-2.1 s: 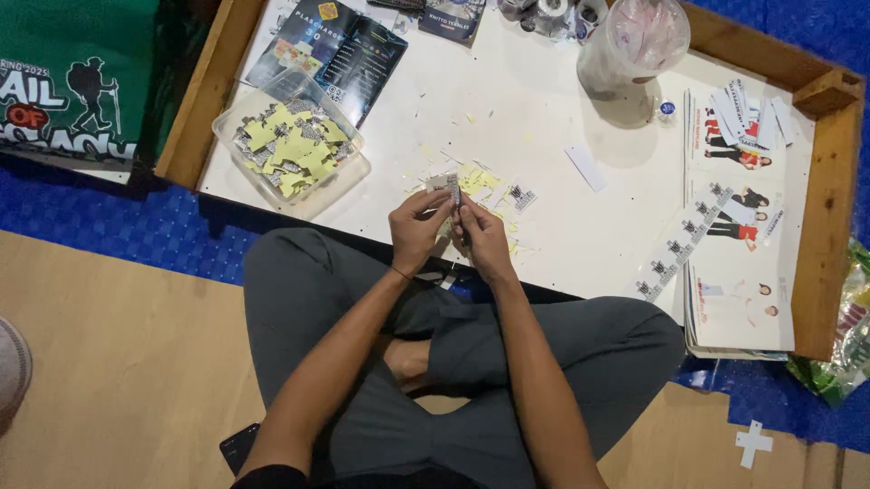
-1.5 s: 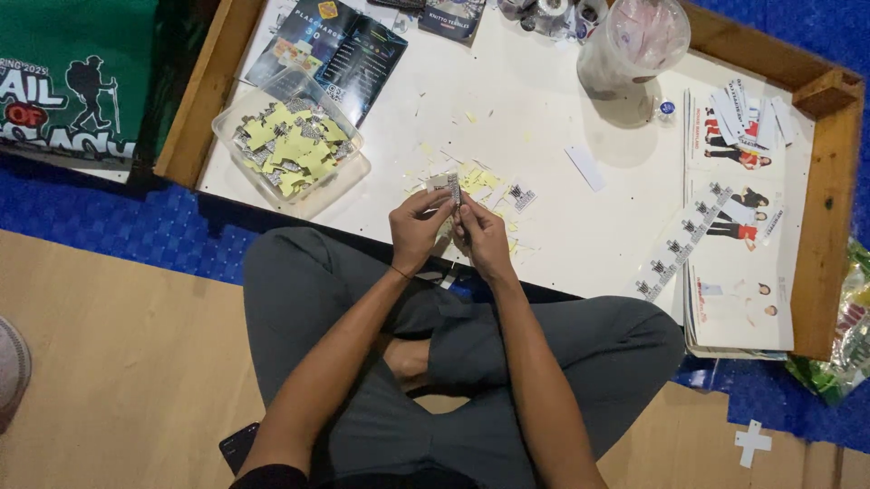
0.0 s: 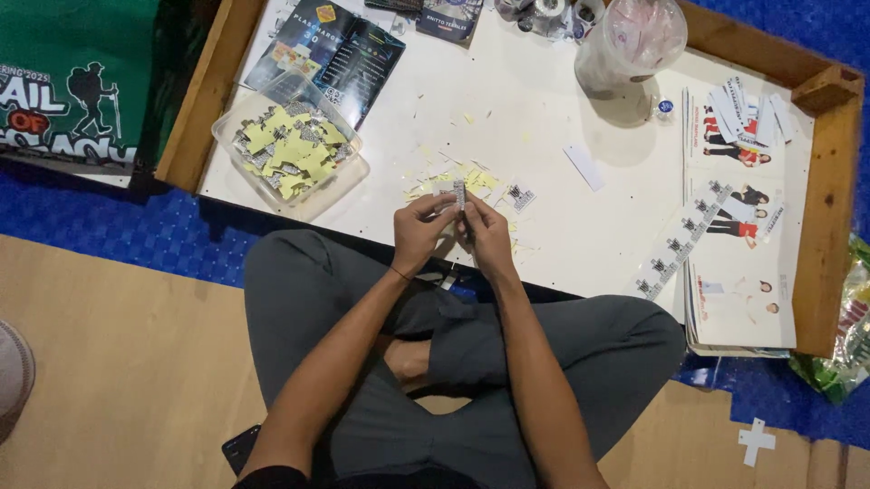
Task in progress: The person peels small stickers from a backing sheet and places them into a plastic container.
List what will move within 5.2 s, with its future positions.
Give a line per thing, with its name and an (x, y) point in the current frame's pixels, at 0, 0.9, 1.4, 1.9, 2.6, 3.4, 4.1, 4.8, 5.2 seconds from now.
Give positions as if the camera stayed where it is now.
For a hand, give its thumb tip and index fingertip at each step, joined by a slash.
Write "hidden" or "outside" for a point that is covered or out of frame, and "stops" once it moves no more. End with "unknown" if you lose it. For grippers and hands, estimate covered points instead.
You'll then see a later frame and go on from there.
small black thread snips: (465, 208) (472, 202) (490, 206) (468, 211) (468, 213) (467, 212) (466, 213) (460, 213) (460, 216)
left hand: (459, 208)/(454, 195) (464, 212)/(462, 199) (455, 210)/(462, 200) (447, 200)/(449, 185) (451, 201)/(455, 186) (452, 202)/(455, 185) (452, 204)/(454, 187) (446, 203)/(454, 189) (450, 199)/(447, 175)
right hand: (469, 204)/(463, 189) (473, 201)/(471, 187) (468, 201)/(471, 195) (475, 200)/(459, 209) (472, 201)/(456, 204) (472, 200)/(457, 203) (470, 201)/(454, 199) stops

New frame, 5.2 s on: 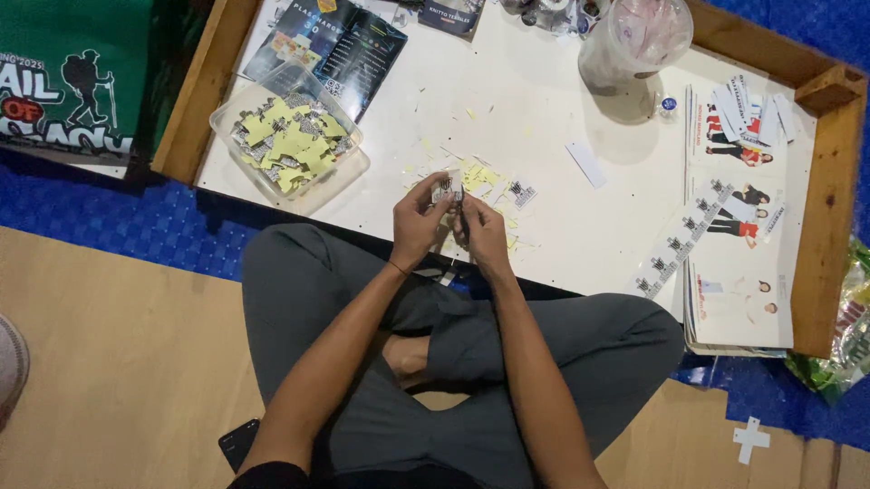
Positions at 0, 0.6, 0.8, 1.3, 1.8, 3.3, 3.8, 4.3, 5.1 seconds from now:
small printed sticker with yellow backing: (447, 187) (449, 188) (448, 187) (448, 187) (447, 187) (450, 188) (454, 193) (458, 195) (458, 206)
small black thread snips: (461, 212) (462, 214) (462, 214) (463, 211) (463, 211) (465, 209) (469, 208) (473, 202) (484, 198)
left hand: (451, 195)/(449, 170) (450, 195)/(447, 172) (451, 194)/(446, 171) (451, 193)/(445, 169) (452, 194)/(444, 169) (455, 198)/(446, 170) (457, 201)/(451, 177) (467, 203)/(463, 177) (458, 218)/(465, 183)
right hand: (466, 200)/(453, 191) (466, 198)/(454, 191) (465, 197)/(453, 189) (467, 196)/(454, 187) (467, 198)/(454, 189) (467, 197)/(457, 186) (470, 197)/(462, 185) (474, 197)/(466, 188) (471, 195)/(473, 189)

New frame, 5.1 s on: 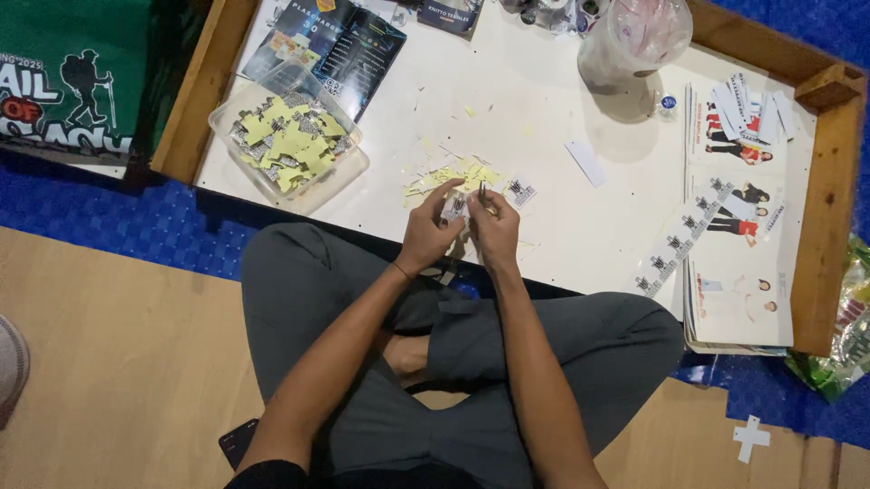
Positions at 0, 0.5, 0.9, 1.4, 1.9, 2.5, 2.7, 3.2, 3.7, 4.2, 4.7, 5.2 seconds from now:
small printed sticker with yellow backing: (457, 205) (440, 198) (443, 197) (439, 182) (450, 187) (455, 192) (457, 194) (461, 198) (462, 202) (463, 203) (462, 199) (454, 204)
small black thread snips: (483, 197) (471, 215) (474, 212) (457, 209) (462, 209) (467, 207) (469, 206) (474, 202) (475, 203) (475, 204) (492, 203) (481, 212)
left hand: (457, 217)/(464, 182) (423, 185)/(432, 186) (444, 190)/(445, 181) (445, 189)/(440, 171) (454, 195)/(452, 173) (460, 201)/(458, 182) (463, 204)/(461, 182) (466, 210)/(466, 189) (467, 211)/(465, 188) (468, 208)/(467, 184) (466, 208)/(464, 186) (445, 192)/(440, 171)
right hand: (470, 194)/(472, 188) (449, 207)/(454, 202) (453, 199)/(449, 198) (462, 196)/(448, 215) (468, 195)/(451, 205) (472, 196)/(459, 188) (475, 193)/(464, 190) (478, 194)/(465, 195) (480, 194)/(467, 196) (482, 194)/(472, 197) (475, 193)/(477, 191) (464, 207)/(465, 201)

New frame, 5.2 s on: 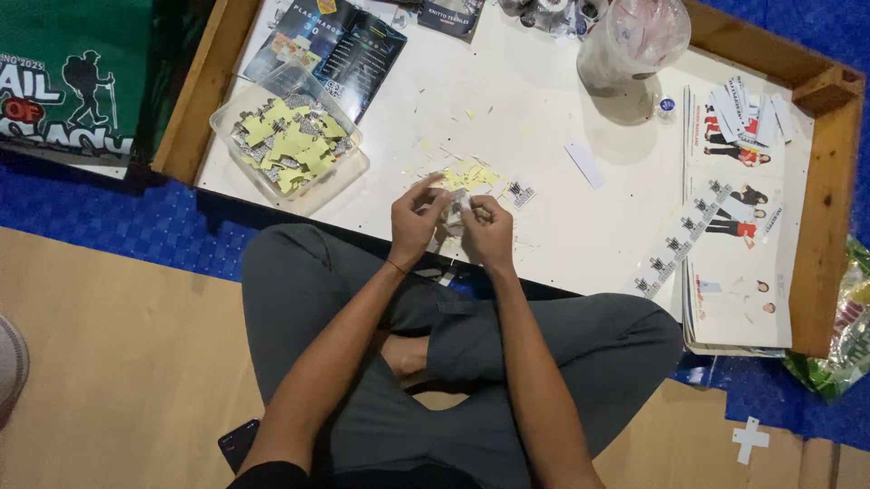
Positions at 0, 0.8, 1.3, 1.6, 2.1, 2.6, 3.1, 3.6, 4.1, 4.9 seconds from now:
small printed sticker with yellow backing: (454, 205) (451, 178) (454, 179) (455, 179) (456, 181) (453, 181) (454, 183) (458, 188) (453, 183) (458, 188)
small black thread snips: (481, 213) (462, 208) (459, 210) (459, 210) (460, 211) (459, 211) (459, 212) (461, 213) stops
left hand: (445, 193)/(440, 172) (448, 189)/(451, 195) (447, 189)/(451, 195) (448, 189)/(453, 195) (454, 191)/(453, 197) (459, 195)/(454, 204) stops
right hand: (464, 208)/(466, 202) (466, 195)/(454, 226) (462, 198)/(452, 215) (461, 199)/(452, 219) (462, 199)/(459, 229) (463, 196)/(456, 227) (462, 199)/(456, 224) (462, 199)/(456, 222) stops

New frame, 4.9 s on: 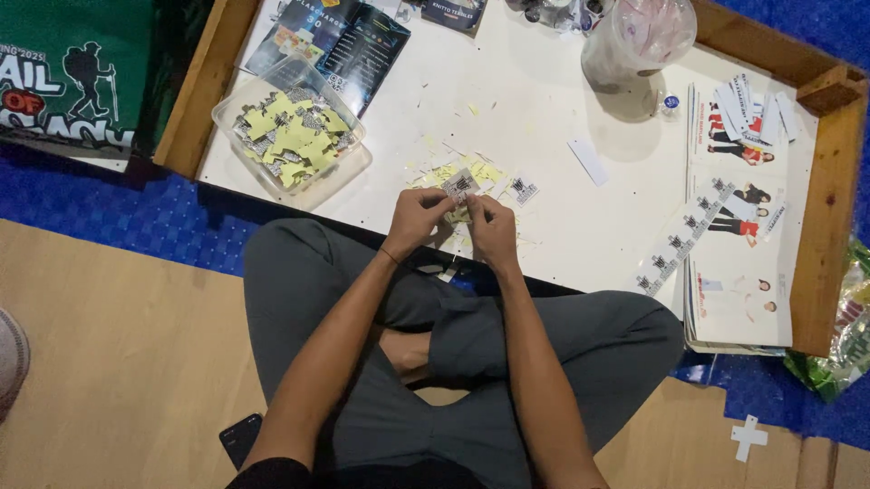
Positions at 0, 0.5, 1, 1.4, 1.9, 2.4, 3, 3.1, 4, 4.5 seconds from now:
left hand: (456, 197)/(457, 206) (457, 196)/(453, 207) (458, 189)/(455, 186) (457, 200)/(457, 190) (455, 199)/(450, 192) (455, 198)/(450, 189) (456, 200)/(451, 192) (457, 200)/(452, 192) (453, 192)/(450, 184) (452, 190)/(450, 185)
right hand: (469, 194)/(461, 213) (474, 195)/(461, 199) (467, 196)/(467, 194) (471, 196)/(467, 195) (474, 191)/(462, 225) (469, 200)/(461, 219) (468, 203)/(465, 222) (469, 202)/(466, 221) (471, 203)/(460, 205) (469, 203)/(463, 200)

